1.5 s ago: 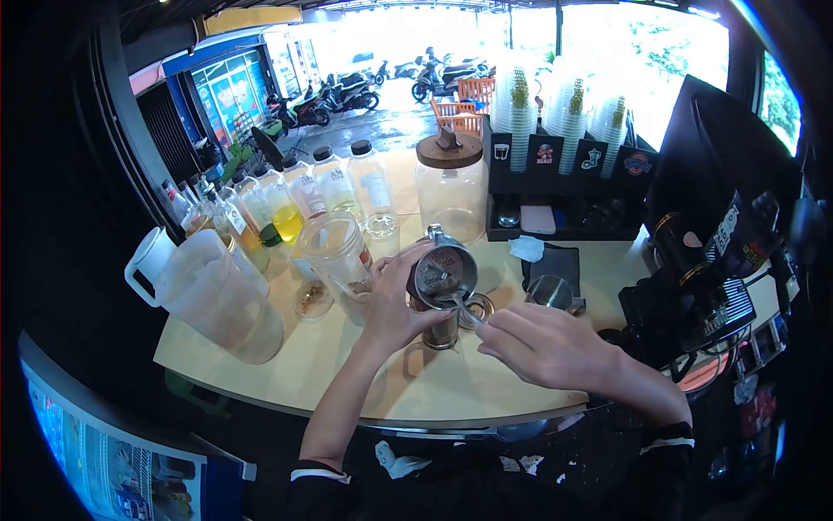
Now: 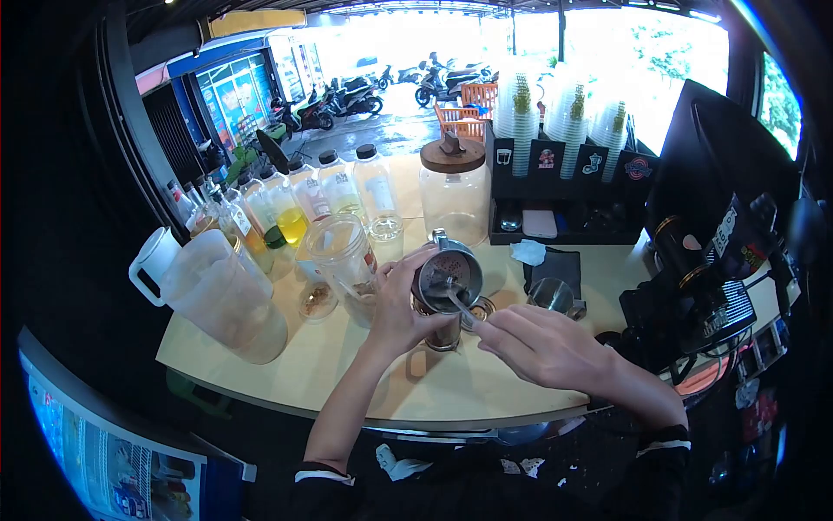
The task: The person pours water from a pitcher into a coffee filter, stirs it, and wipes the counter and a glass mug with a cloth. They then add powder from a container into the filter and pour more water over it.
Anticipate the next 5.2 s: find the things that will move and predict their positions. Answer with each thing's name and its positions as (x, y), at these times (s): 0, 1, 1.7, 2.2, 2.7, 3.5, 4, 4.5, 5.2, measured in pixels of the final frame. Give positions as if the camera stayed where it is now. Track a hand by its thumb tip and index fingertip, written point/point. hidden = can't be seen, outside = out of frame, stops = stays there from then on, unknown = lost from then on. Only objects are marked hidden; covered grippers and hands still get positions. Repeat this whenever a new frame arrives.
steel coffee drip filter: (449, 279) (446, 282) (442, 281) (443, 281) (426, 266) (426, 261) (430, 264) stops
metal spoon: (463, 309) (473, 315) (463, 318) (462, 320) (521, 274) (492, 327) (496, 336) stops
small steel pitcher: (552, 297) (552, 297) (552, 297) (552, 297) (552, 297) (552, 297) (552, 297) (537, 304) (463, 229)
left hand: (455, 313)/(431, 248) (453, 313)/(432, 251) (450, 312)/(429, 248) (447, 311)/(430, 246) (437, 299)/(412, 236) (440, 284)/(410, 233) (441, 290)/(417, 238) (443, 299)/(421, 234) (440, 298)/(426, 236)
right hand: (496, 351)/(487, 326) (496, 349)/(495, 332) (495, 357)/(483, 338) (489, 357)/(479, 342) (566, 306)/(560, 299) (510, 365)/(503, 347) (552, 333)/(550, 315) (567, 306)/(569, 314) (524, 205)/(539, 217)

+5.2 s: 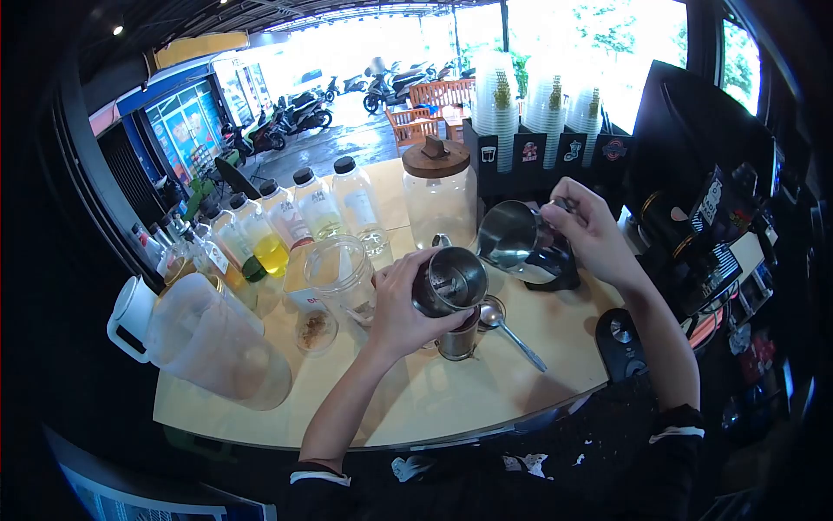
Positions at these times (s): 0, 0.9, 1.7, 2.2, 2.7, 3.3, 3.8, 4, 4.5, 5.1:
small steel pitcher: (521, 242) (502, 233) (506, 234) (510, 226) (495, 235) (501, 233) (504, 230) (496, 233) (514, 232) (548, 237)
right hand: (543, 205)/(558, 215) (501, 194)/(521, 192) (492, 200)/(518, 197) (501, 192)/(519, 189) (480, 203)/(507, 198) (486, 199)/(515, 194) (495, 198)/(513, 194) (486, 203)/(508, 198) (495, 199)/(520, 196) (526, 200)/(546, 202)

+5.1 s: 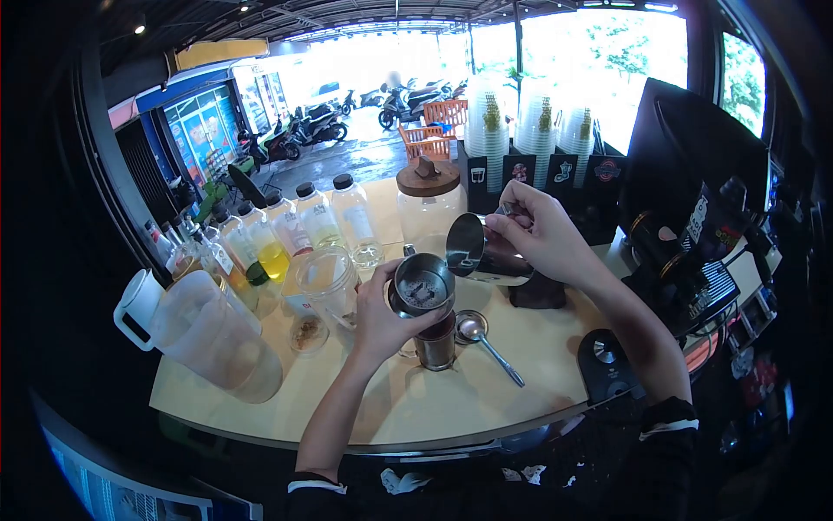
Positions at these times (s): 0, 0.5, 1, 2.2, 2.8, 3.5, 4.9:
small steel pitcher: (487, 250) (500, 257) (505, 257) (506, 261) (507, 263) (480, 257) (456, 263)
right hand: (490, 218)/(511, 220) (504, 223)/(524, 227) (506, 227)/(527, 231) (507, 234)/(527, 236) (509, 234)/(529, 237) (478, 240)/(495, 234) (453, 244)/(466, 231)

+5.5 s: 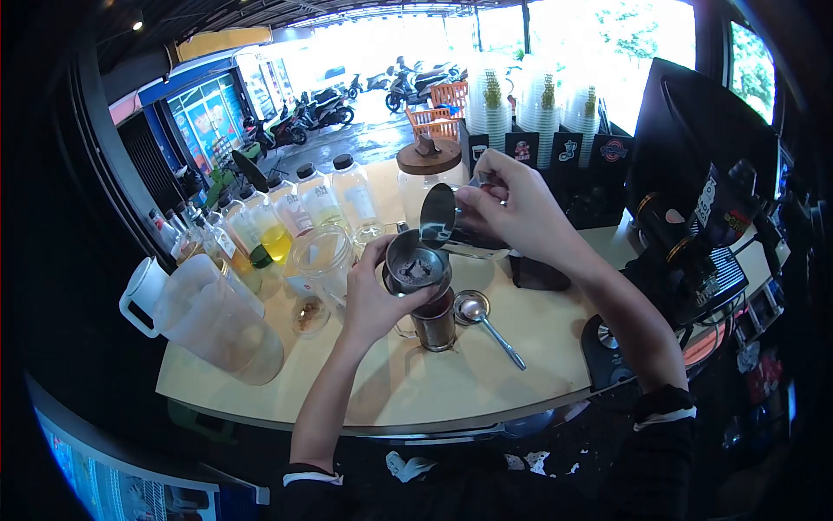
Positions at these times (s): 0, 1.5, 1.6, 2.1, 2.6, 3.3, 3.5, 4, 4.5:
steel coffee drip filter: (416, 264) (412, 253) (415, 253) (429, 252) (493, 251) (479, 284) (478, 292) stops
metal spoon: (492, 331) (492, 331) (492, 331) (504, 321) (562, 297) (576, 280) (581, 282) (570, 305) (503, 348)
small steel pitcher: (457, 219) (538, 295) stops
left hand: (431, 287)/(397, 236) (431, 271)/(387, 233) (436, 270)/(392, 231) (450, 270)/(408, 218) (508, 265)/(479, 216) (495, 291)/(470, 251) (488, 300)/(469, 266) (476, 309)/(459, 261) (392, 296)/(387, 286)
right hand: (463, 192)/(479, 189) (570, 287)/(583, 276) (532, 323)/(541, 302) (513, 338)/(517, 332) (563, 317)/(566, 316) (572, 307)/(573, 304) (572, 309)/(573, 305) (562, 327)/(558, 307) (530, 363)/(514, 342)

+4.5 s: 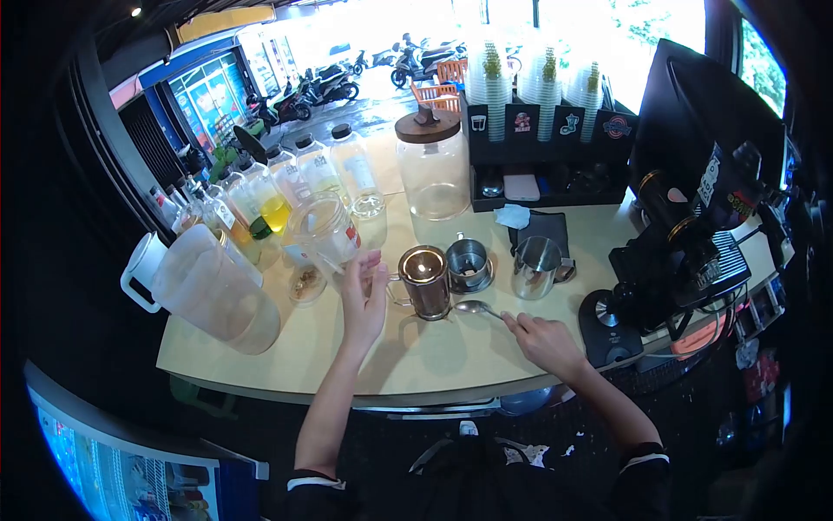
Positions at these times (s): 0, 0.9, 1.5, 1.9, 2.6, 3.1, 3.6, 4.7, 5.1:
metal spoon: (492, 313) (463, 323) (444, 387) (444, 387) (444, 387) (444, 387) hidden hidden hidden
glass mug of coffee: (426, 283) (420, 279) (429, 304) (507, 352) (699, 455) (746, 447) (787, 377) (779, 258) (758, 228)
left hand: (384, 261)/(380, 252) (386, 260)/(400, 274) (390, 274)/(402, 294) (472, 311)/(474, 337) (711, 426)/(703, 444) (761, 420)/(751, 434) (792, 352)/(787, 363) (776, 244)/(777, 255) (755, 218)/(756, 229)
right hand: (525, 335)/(509, 313) (509, 333)/(513, 317) (520, 327)/(528, 311) (568, 394)/(580, 376) (700, 502)/(722, 483) unknown

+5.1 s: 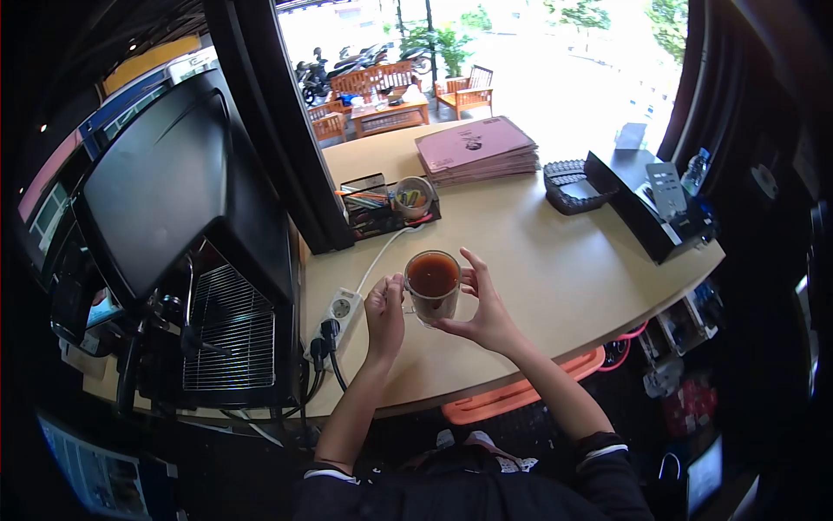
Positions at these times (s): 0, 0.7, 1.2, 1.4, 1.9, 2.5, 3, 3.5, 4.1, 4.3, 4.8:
left hand: (394, 271)/(398, 295) (386, 268)/(399, 280) (386, 271)/(397, 280) (386, 274)/(394, 280) (395, 292)/(373, 274) (424, 402)/(400, 387) outside outside outside outside unknown
right hand: (436, 320)/(464, 245) (427, 298)/(439, 232) (428, 298)/(437, 234) (428, 300)/(439, 236) (432, 300)/(444, 243) (468, 379)/(471, 376) (477, 442)/(476, 438) (473, 483)/(470, 479) outside outside unknown

